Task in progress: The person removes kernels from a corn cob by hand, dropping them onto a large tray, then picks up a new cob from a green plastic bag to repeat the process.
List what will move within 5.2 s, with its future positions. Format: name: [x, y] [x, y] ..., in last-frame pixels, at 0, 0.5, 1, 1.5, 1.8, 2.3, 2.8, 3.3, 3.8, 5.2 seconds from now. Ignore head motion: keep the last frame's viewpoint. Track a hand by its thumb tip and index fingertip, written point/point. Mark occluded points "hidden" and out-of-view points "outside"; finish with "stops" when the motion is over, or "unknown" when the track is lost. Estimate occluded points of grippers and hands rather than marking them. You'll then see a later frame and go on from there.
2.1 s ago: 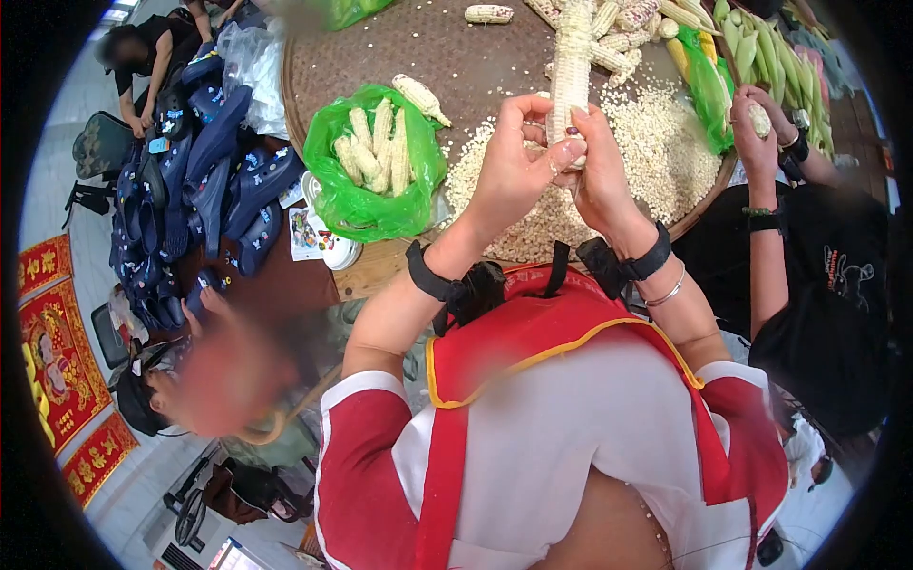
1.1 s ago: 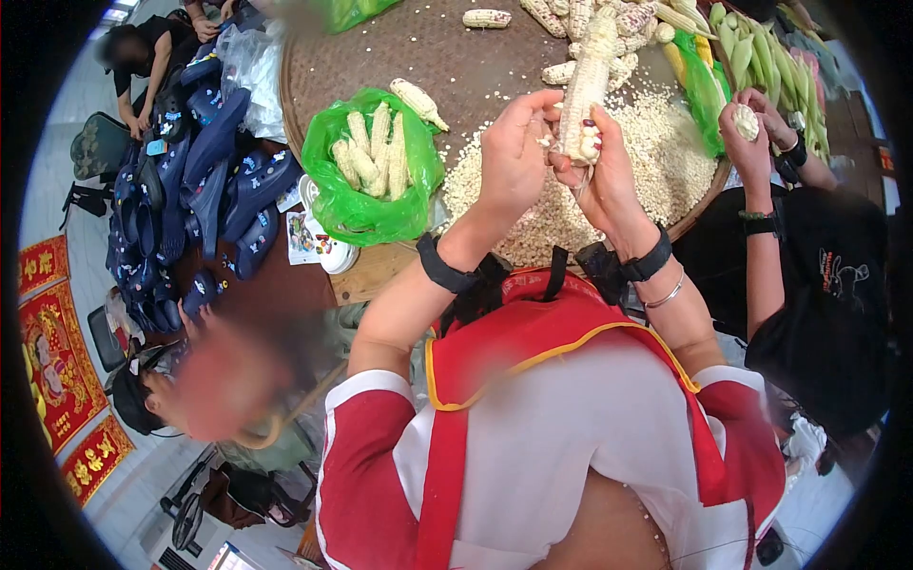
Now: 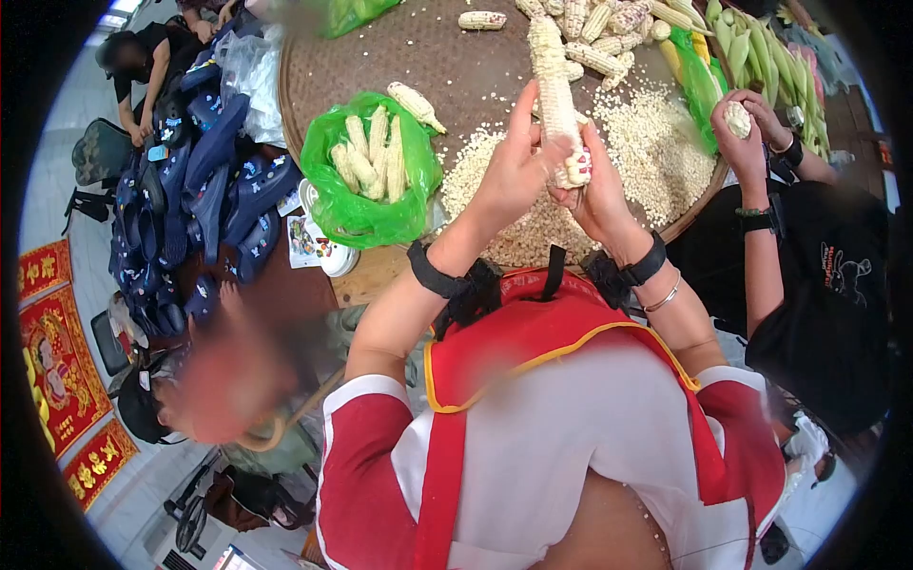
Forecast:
partly shelled white corn cob: [558, 100] [554, 99] [549, 104] [542, 104] [538, 104] [541, 101] [548, 101] [558, 93] [569, 88] [589, 83]
left hand: [562, 137]/[528, 86] [550, 122]/[531, 81] [581, 161]/[548, 98] [562, 133]/[551, 105] [573, 146]/[555, 106] [576, 151]/[527, 90] [571, 148]/[528, 94] [581, 154]/[537, 90] [567, 131]/[538, 86] [562, 142]/[557, 121]
right hand: [589, 124]/[549, 127] [583, 125]/[543, 131] [597, 128]/[562, 117] [587, 137]/[558, 122] [584, 144]/[557, 123] [589, 132]/[565, 118] [591, 126]/[555, 122] [592, 126]/[558, 118] [597, 121]/[564, 111] [608, 125]/[583, 108]

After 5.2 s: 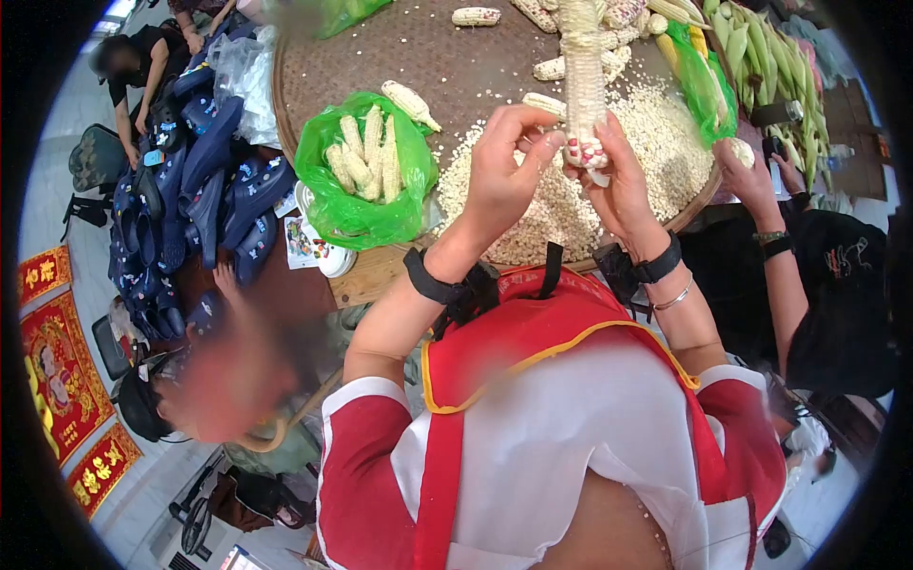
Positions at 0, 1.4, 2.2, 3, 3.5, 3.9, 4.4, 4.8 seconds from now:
partly shelled white corn cob: [583, 80] [545, 97] [567, 84] [561, 85] [563, 84] [561, 87] stops
left hand: [555, 141]/[550, 120] [538, 115]/[525, 84] [551, 122]/[534, 85] [563, 135]/[544, 96] [557, 129]/[539, 87] [572, 148]/[547, 98] [566, 133]/[541, 97] [569, 136]/[545, 94]
right hand: [603, 123]/[577, 106] [598, 123]/[557, 118] [594, 125]/[557, 124] [587, 126]/[550, 129] [588, 123]/[552, 121] [596, 122]/[563, 115] [589, 128]/[558, 122] [589, 126]/[562, 116]

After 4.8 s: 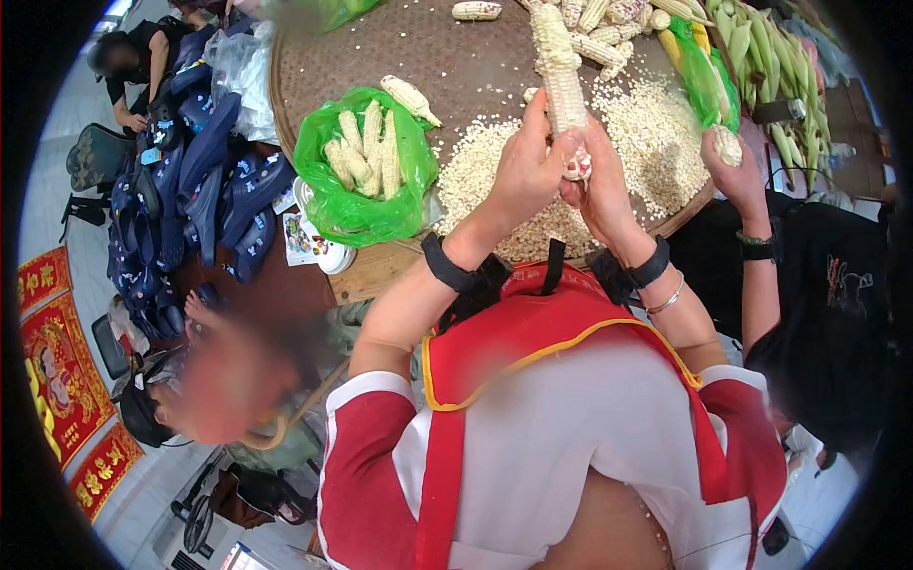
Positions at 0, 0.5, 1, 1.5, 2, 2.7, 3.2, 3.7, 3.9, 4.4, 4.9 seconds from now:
left hand: [574, 133]/[549, 90] [566, 142]/[564, 130] [566, 150]/[547, 120] [567, 150]/[542, 119] [572, 149]/[564, 130] [572, 163]/[571, 153] [565, 150]/[568, 146] [576, 160]/[573, 146] [577, 165]/[573, 150] [557, 151]/[558, 144] [578, 162]/[577, 148]
right hand: [594, 123]/[566, 112] [604, 114]/[583, 98] [593, 125]/[582, 98] [599, 124]/[582, 104] [613, 119]/[575, 113] [600, 127]/[567, 121] [601, 126]/[570, 113] [603, 124]/[572, 116] [608, 128]/[577, 114] [609, 130]/[580, 115] [606, 123]/[576, 127]

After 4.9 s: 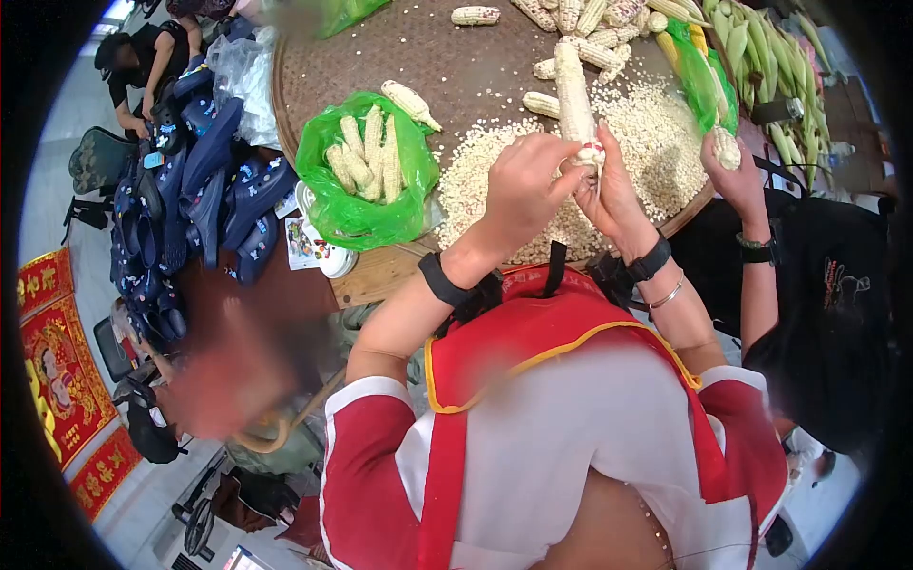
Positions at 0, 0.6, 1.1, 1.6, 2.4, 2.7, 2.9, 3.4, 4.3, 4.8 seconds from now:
left hand: [575, 163]/[573, 150] [568, 162]/[563, 154] [572, 172]/[568, 167] [576, 162]/[575, 147] [575, 161]/[571, 153] [573, 148]/[571, 147] [569, 140]/[570, 137] [573, 138]/[563, 131] [571, 161]/[572, 147] [572, 164]/[575, 155]
right hand: [603, 125]/[573, 129] [598, 123]/[578, 119] [600, 120]/[574, 120] [607, 123]/[568, 127] [600, 125]/[572, 115] [593, 125]/[569, 118] [594, 125]/[566, 118] [592, 124]/[572, 109] [608, 118]/[573, 120] [596, 122]/[574, 125]

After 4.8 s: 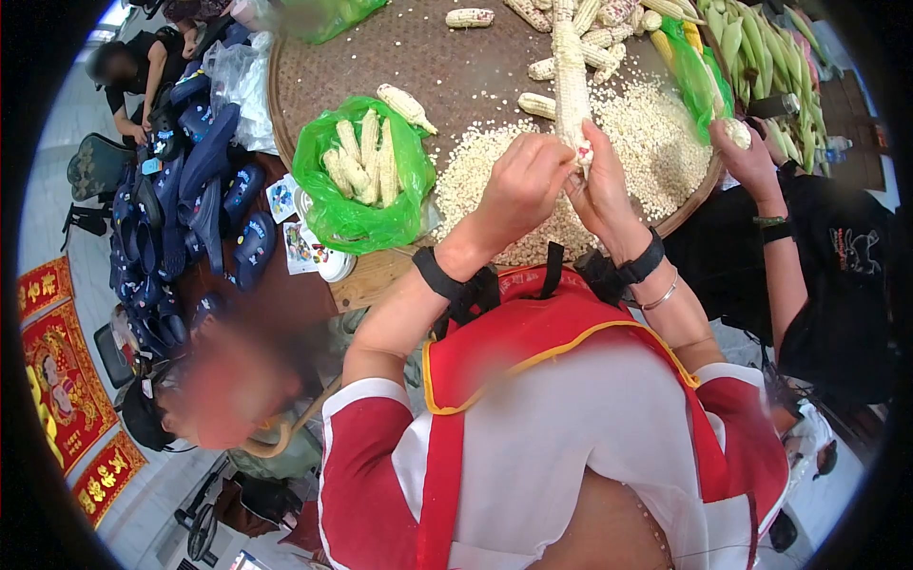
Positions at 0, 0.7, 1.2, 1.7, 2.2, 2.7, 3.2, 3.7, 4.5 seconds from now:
partly shelled white corn cob: [572, 93] [571, 92] [569, 93] [575, 81] [570, 78] [599, 71] [591, 73] [597, 70] [618, 78]
left hand: [567, 165]/[568, 156] [567, 162]/[568, 151] [565, 162]/[566, 154] [569, 160]/[565, 141] [576, 169]/[562, 155] [563, 149]/[562, 137] [560, 154]/[560, 147] [547, 141]/[556, 132] [574, 152]/[566, 144]
right hand: [590, 122]/[568, 126] [587, 118]/[565, 117] [584, 119]/[558, 119] [594, 112]/[564, 111] [593, 119]/[569, 114] [607, 109]/[583, 89] [607, 112]/[589, 86] [608, 107]/[583, 87] [596, 123]/[600, 95]

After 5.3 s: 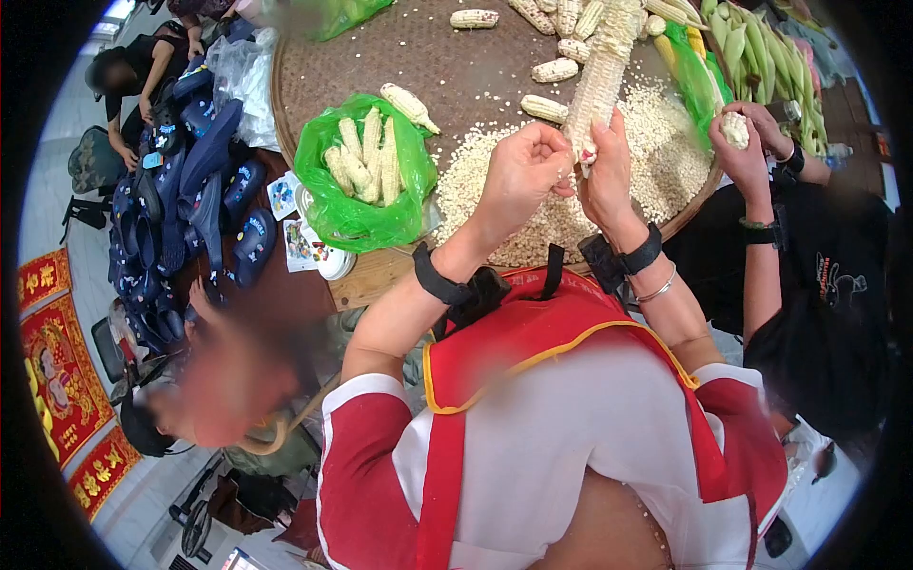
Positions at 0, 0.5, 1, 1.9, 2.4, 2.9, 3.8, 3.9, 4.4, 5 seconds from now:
partly shelled white corn cob: [599, 80] [609, 68] [575, 79] [566, 85] [565, 88] [569, 83] [568, 82] [569, 84] [576, 82] [604, 78]
left hand: [570, 155]/[569, 153] [557, 167]/[558, 160] [569, 130]/[549, 86] [577, 143]/[546, 85] [570, 135]/[548, 86] [576, 137]/[554, 88] [566, 143]/[552, 93] [575, 155]/[556, 94] [576, 161]/[562, 98] [588, 164]/[581, 102]
right hand: [597, 118]/[588, 96] [609, 95]/[595, 82] [619, 108]/[583, 96] [612, 111]/[571, 98] [605, 114]/[565, 100] [607, 113]/[570, 100] [611, 107]/[565, 98] [612, 109]/[565, 101] [615, 112]/[565, 105] [646, 117]/[599, 94]

